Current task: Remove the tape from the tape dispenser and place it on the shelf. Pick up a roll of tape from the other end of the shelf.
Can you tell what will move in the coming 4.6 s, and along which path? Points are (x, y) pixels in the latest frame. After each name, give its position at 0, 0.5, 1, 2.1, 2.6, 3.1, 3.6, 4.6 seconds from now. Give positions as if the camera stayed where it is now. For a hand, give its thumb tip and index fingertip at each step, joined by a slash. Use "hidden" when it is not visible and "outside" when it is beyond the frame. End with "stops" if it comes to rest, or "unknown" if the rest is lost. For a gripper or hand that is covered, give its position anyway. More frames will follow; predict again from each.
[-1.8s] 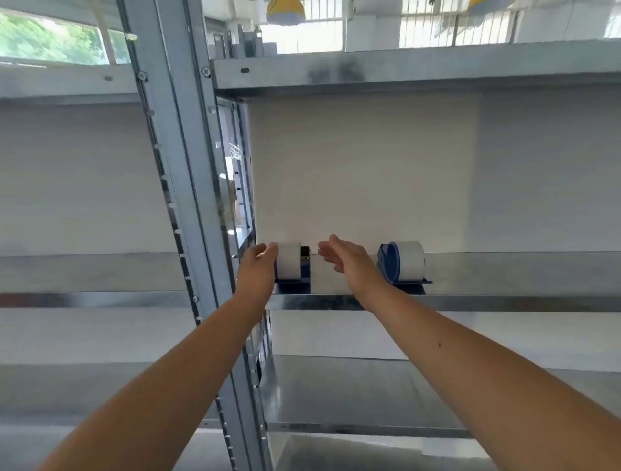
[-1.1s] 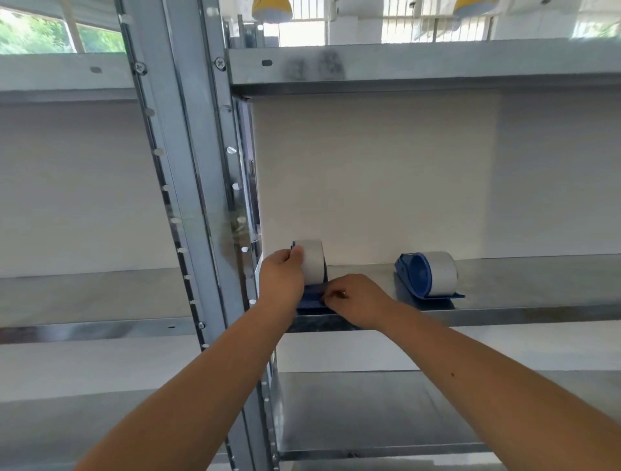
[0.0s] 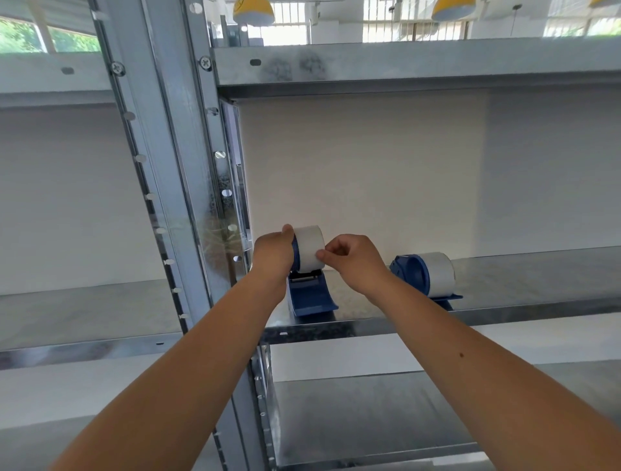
blue tape dispenser: (308, 284) (305, 278) (306, 276) (299, 267) (299, 267) hidden hidden hidden
white tape roll: (310, 249) (340, 253) (348, 284) hidden (359, 292) hidden hidden hidden
left hand: (286, 228)/(292, 240) (286, 230)/(291, 244) (288, 223)/(287, 239) (396, 230)/(388, 199) outside unknown
right hand: (317, 252)/(323, 257) (351, 254)/(351, 252) (350, 283)/(349, 276) (416, 241)/(429, 212) outside unknown

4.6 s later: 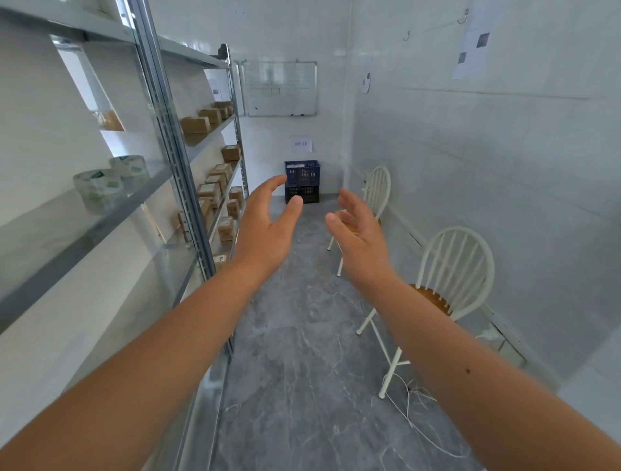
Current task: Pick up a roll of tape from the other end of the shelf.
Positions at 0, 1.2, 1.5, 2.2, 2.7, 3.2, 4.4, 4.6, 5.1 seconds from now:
clear tape roll with green print: (98, 187) (98, 187) (98, 187) (98, 187) (98, 187) (98, 187) (105, 158) (129, 159) (140, 161)
left hand: (295, 193)/(286, 173) (310, 142)/(305, 137) (282, 133)/(277, 128) (210, 135)/(200, 130) (174, 140)/(159, 135) (143, 156)/(118, 154) (108, 128)/(107, 144) (127, 134)/(131, 145) (139, 137)/(143, 147)
right hand: (329, 212)/(341, 187) (334, 152)/(336, 138) (299, 140)/(299, 130) (217, 134)/(211, 127) (179, 135)/(172, 128) (169, 136)/(153, 133) (141, 136)/(139, 142) (138, 128)/(134, 140) (146, 129)/(143, 141)

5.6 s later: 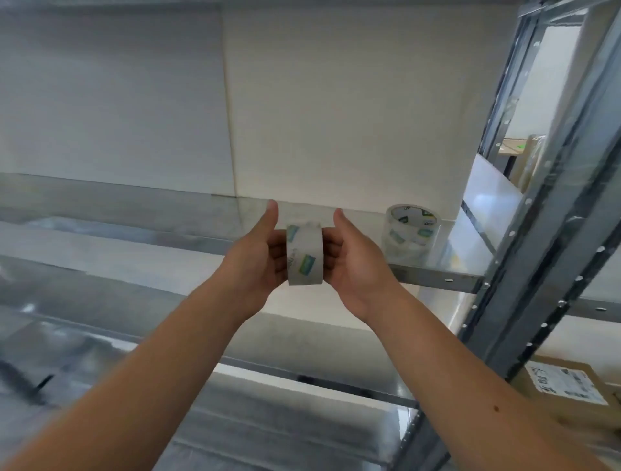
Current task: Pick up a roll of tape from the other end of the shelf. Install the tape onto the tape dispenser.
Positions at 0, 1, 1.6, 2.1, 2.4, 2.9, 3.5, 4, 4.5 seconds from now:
clear tape roll with green print: (305, 253) outside outside outside outside outside outside outside outside
left hand: (273, 204)/(309, 238) outside outside outside outside outside outside outside outside
right hand: (337, 212)/(302, 233) outside outside outside outside outside outside outside outside

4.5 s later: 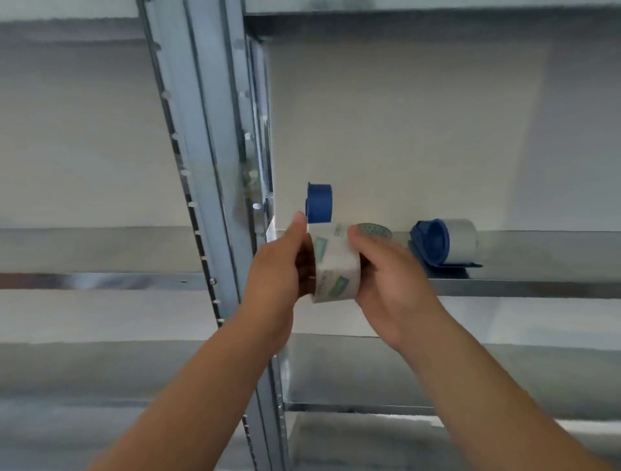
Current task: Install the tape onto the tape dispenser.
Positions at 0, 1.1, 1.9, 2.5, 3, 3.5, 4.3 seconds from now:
blue tape dispenser: (318, 206) (325, 232) (314, 197) (331, 166) (330, 183) (341, 199) (356, 207)
clear tape roll with green print: (334, 262) (354, 206) (337, 199) (338, 209) (346, 221) (361, 237) (380, 228)
left hand: (299, 216)/(328, 241) (305, 171)/(310, 195) (313, 186)/(334, 203) (358, 206)/(363, 202) (367, 229)/(357, 241) (387, 256)/(384, 233) (414, 247)/(407, 211)
right hand: (350, 231)/(327, 232) (371, 189)/(365, 194) (344, 204)/(333, 195) (348, 251)/(343, 223) (349, 183)/(345, 187) (371, 166)/(362, 170) (371, 142)/(371, 154)

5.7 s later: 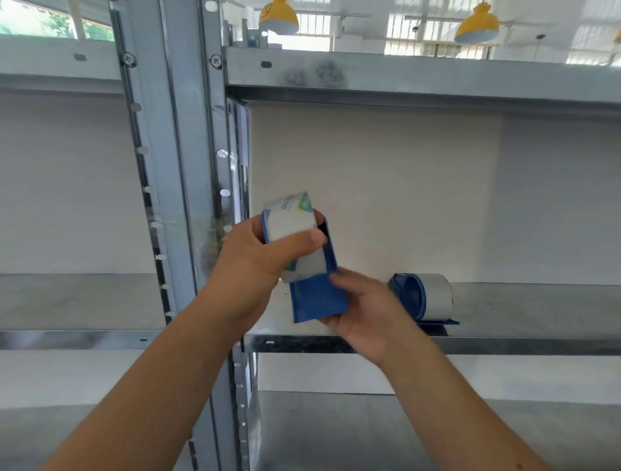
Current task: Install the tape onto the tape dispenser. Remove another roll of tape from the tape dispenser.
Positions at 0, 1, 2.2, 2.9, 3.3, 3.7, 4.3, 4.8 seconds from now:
blue tape dispenser: (312, 282) (296, 295) (306, 300) stops
clear tape roll with green print: (293, 233) (296, 273) (290, 288) (295, 291) stops
blue tape dispenser: (409, 298) (409, 298) (409, 298) (409, 298) (409, 298) (431, 318) (425, 308) (421, 293)
white tape roll: (436, 296) (436, 296) (436, 296) (436, 296) (436, 296) (443, 296) (438, 281) (430, 252)
left hand: (317, 237)/(317, 215) (307, 279)/(306, 268) (288, 272)/(278, 270) (330, 305)/(305, 269) (415, 321)/(399, 283) (423, 302)/(426, 295) (420, 261)/(429, 283) (422, 222)/(417, 239)
right hand: (329, 278)/(315, 270) (301, 279)/(291, 277) (343, 300)/(336, 305) (382, 314)/(375, 314) (463, 313)/(459, 311) (462, 297)/(458, 287) (430, 324)/(439, 291) (427, 306)/(432, 307)

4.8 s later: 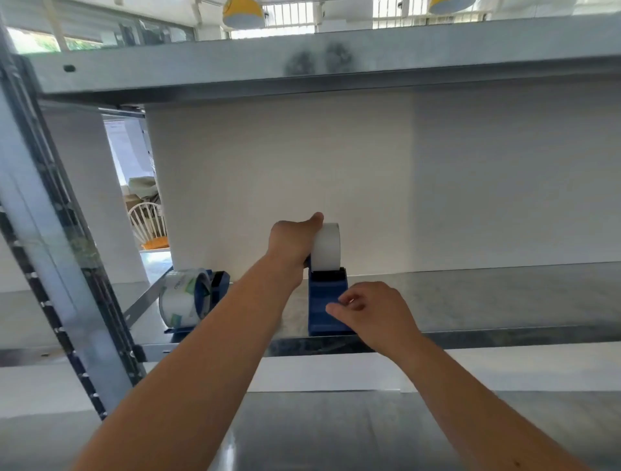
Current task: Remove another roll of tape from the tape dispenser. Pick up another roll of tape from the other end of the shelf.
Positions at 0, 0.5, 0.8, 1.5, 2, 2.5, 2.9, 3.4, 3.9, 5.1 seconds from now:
white tape roll: (326, 247) (331, 254) (369, 265) (372, 289) (381, 291) (381, 291) (381, 291) hidden hidden hidden
left hand: (320, 214)/(316, 233) (316, 213)/(312, 241) (319, 228)/(316, 245) (318, 224)/(309, 243) (312, 216)/(298, 239) (431, 264)/(428, 230) outside unknown
right hand: (325, 304)/(337, 303) (331, 255)/(340, 261) (376, 268)/(376, 268) (377, 292)/(382, 276) (356, 285)/(359, 277) (439, 269)/(449, 245) outside unknown

